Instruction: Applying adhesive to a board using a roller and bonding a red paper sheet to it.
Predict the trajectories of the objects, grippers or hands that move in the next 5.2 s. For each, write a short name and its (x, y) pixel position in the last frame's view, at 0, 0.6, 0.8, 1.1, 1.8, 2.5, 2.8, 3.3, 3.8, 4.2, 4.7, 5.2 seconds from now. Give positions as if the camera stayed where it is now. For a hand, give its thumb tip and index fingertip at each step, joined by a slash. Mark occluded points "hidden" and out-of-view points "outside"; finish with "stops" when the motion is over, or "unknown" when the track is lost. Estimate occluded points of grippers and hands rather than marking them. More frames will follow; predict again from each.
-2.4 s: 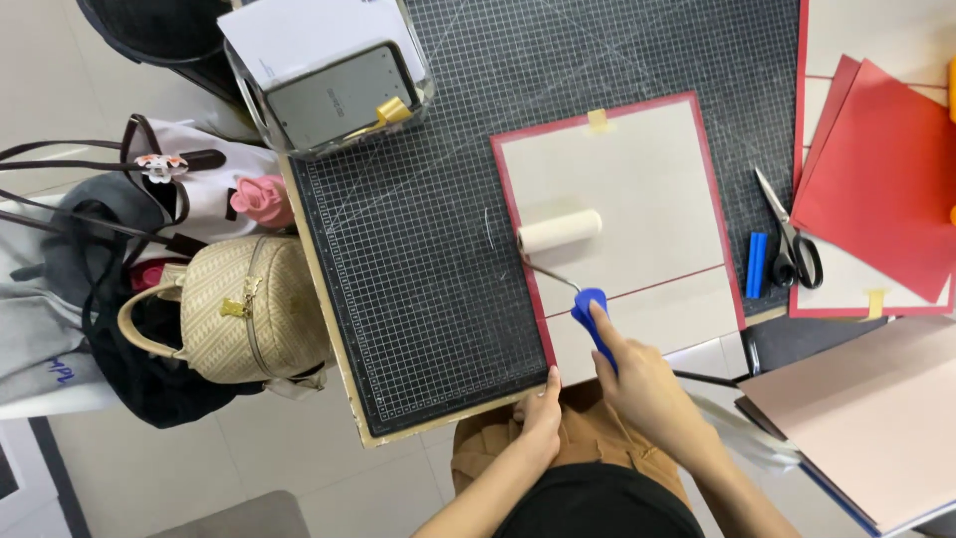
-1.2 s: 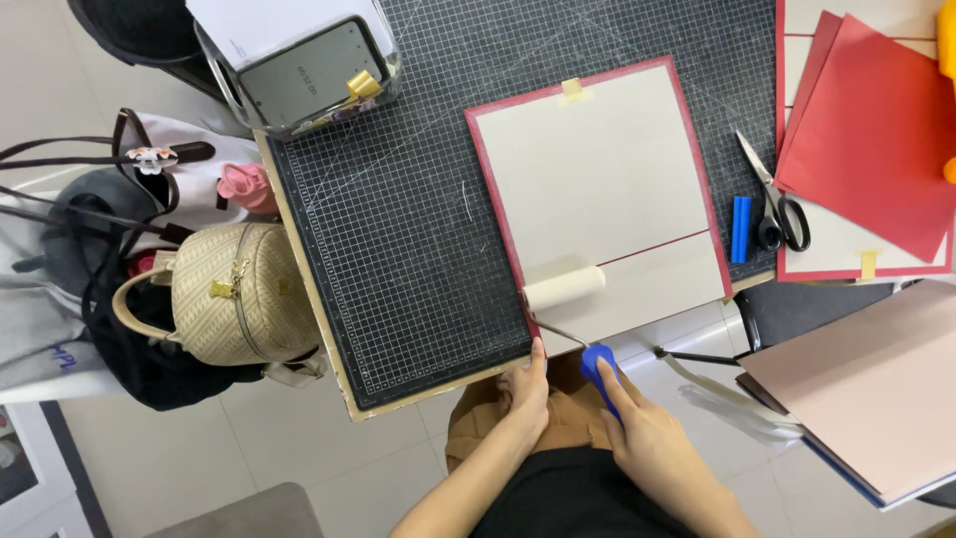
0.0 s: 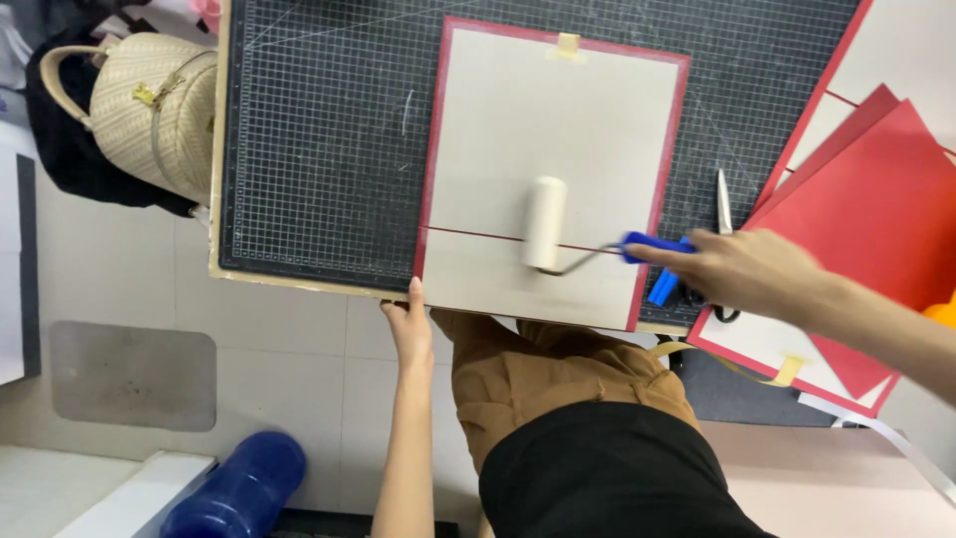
paint roller with blue handle: (627, 247) (649, 241) (748, 265) (732, 316) (650, 291) (657, 312) (680, 213) (701, 116) (672, 242) (626, 233) (573, 296) (491, 82)
left hand: (412, 281)/(399, 286) (411, 280)/(401, 291) (413, 279)/(396, 287) (416, 281)/(405, 274) (417, 277)/(394, 314) (413, 277)/(406, 294) (414, 278)/(403, 290) (410, 281)/(403, 285) (415, 277)/(405, 293) (418, 277)/(412, 279) (419, 279)/(416, 285) (420, 280)/(409, 289)
right hand: (693, 273)/(629, 244) (701, 266)/(640, 241) (787, 300)/(740, 262) (712, 399)/(700, 350) (612, 333)/(637, 292) (618, 357)/(641, 316) (639, 258)/(658, 218) (661, 165)/(677, 128) (634, 297)/(658, 251) (606, 281)/(625, 239) (572, 354)/(588, 308) (493, 144)/(519, 99)

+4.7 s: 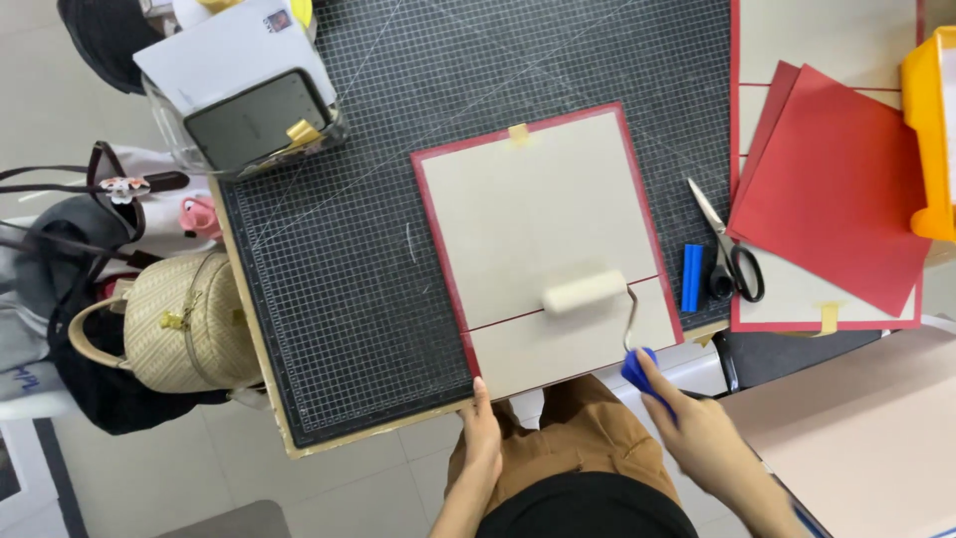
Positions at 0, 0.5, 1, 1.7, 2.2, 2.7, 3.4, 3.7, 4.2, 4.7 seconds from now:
paint roller with blue handle: (633, 359) (503, 213) (486, 217) (811, 307) outside (951, 217) stops
dark red paper sheet: (771, 114) (771, 114) (771, 114) (771, 114) (771, 114) (771, 114) (771, 114) (771, 114) (737, 114) (752, 153)
bright red paper sheet: (834, 185) (834, 185) (834, 185) (834, 185) (834, 185) (834, 185) (834, 185) (857, 183) (824, 179) (824, 179)
left hand: (474, 382)/(467, 385) (474, 382)/(462, 390) (477, 381)/(487, 399) unknown
right hand: (647, 400)/(638, 350) (498, 251)/(503, 205) (482, 261)/(485, 216) (807, 347)/(846, 294) (935, 257)/outside (791, 247)/(813, 217) (784, 229)/(803, 204) (754, 242)/(802, 201) (769, 239)/(767, 211) (769, 233)/(754, 206)

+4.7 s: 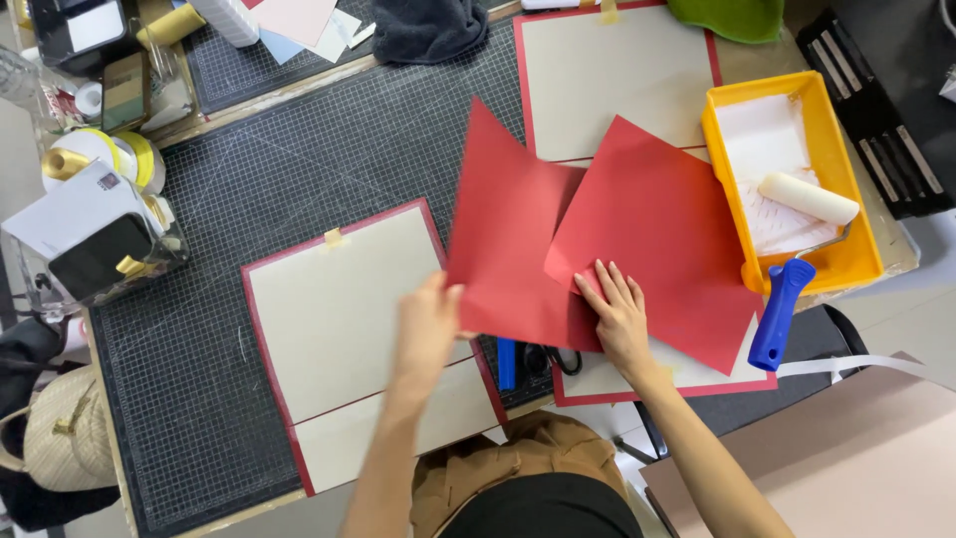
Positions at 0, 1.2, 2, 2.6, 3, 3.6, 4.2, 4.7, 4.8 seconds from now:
dark red paper sheet: (515, 239) (388, 380) (387, 353) (365, 345) (351, 342) (354, 362) (373, 361) (385, 367) (382, 355)
left hand: (456, 286)/(462, 288) (262, 528)/(260, 492) (256, 426)/(271, 422) (241, 399)/(247, 390) (218, 402)/(214, 383) (210, 433)/(240, 382) (241, 411)/(246, 402) (266, 390)/(248, 369) (267, 378)/(248, 353)
right hand: (602, 300)/(576, 276) (545, 304)/(520, 270) (498, 314)/(492, 294) (464, 317)/(469, 314) (459, 314)/(465, 311) (382, 382)/(388, 329) (502, 328)/(501, 330) (486, 336)/(486, 298) (476, 319)/(474, 294)

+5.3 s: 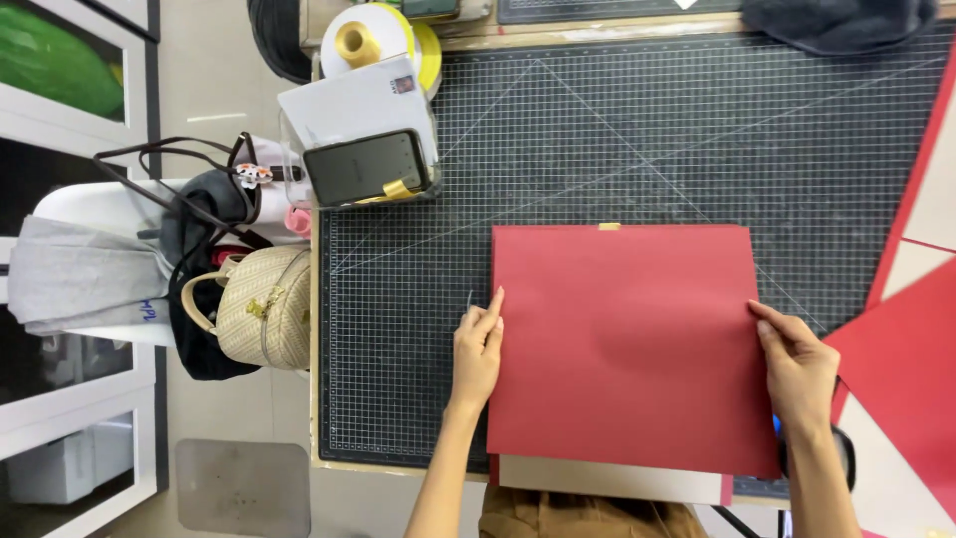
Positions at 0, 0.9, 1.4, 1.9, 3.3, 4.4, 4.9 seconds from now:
dark red paper sheet: (627, 347) (619, 337) (616, 340) (616, 328) stops
left hand: (499, 321)/(500, 288) (497, 316)/(498, 287) (493, 318)/(497, 290) (497, 326)/(483, 292) (552, 436)/(547, 404) (621, 357)/(575, 302) (617, 278)/(610, 243)
right hand: (763, 324)/(754, 304) (748, 316)/(741, 298) (743, 317)/(734, 294) (740, 320)/(743, 298) (668, 456)/(684, 420) (660, 463)/(682, 424) (633, 277)/(639, 250)

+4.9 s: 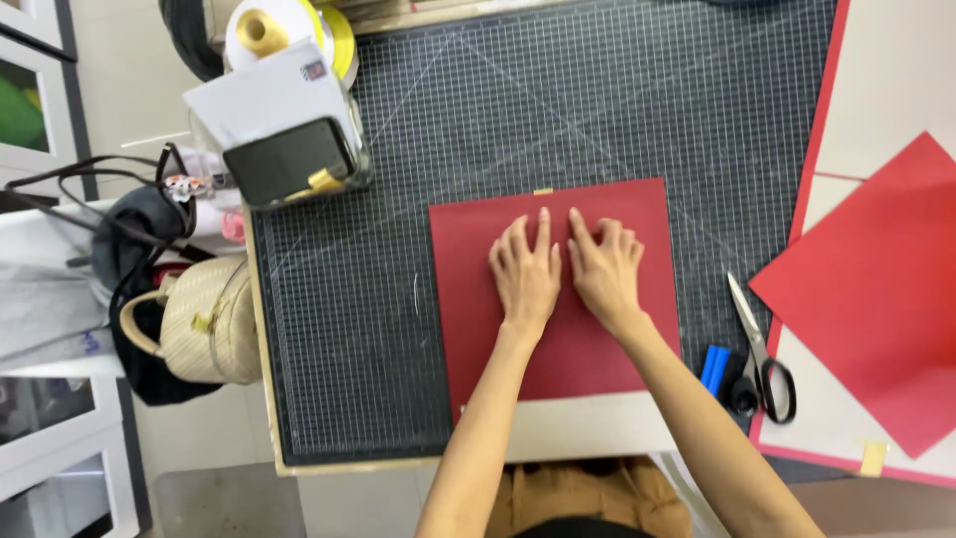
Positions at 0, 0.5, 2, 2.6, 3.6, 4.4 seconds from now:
gray board with red border: (581, 426) (581, 426) (581, 426) (581, 426) (560, 419) (564, 422)
left hand: (556, 248)/(544, 214) (467, 246)/(421, 224) (538, 346)/(490, 284) (530, 332)/(468, 281) (443, 217)/(442, 219) (442, 217)/(443, 222)
right hand: (572, 246)/(574, 218) (632, 213)/(657, 188) (549, 317)/(541, 293) (671, 257)/(691, 237) (660, 197)/(666, 189) (675, 188)/(678, 176)

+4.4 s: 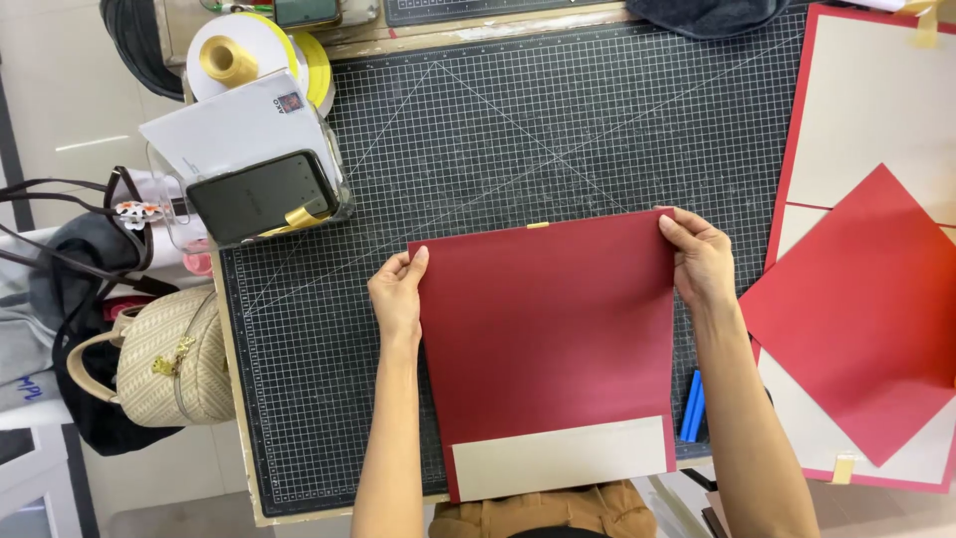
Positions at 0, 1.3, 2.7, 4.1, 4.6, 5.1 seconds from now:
small blue squeegee: (693, 407) (696, 399) (501, 221) (621, 218) (410, 368) (433, 319)
left hand: (428, 250)/(429, 254) (451, 366)/(426, 285) (452, 366)/(429, 283) (449, 360)/(413, 279) (455, 382)/(371, 329) (453, 382)/(376, 328)
right hand: (660, 218)/(662, 207) (682, 400)/(726, 403) (500, 239)/(506, 207) (602, 238)/(621, 208) (444, 345)/(413, 341) (467, 304)/(438, 294)

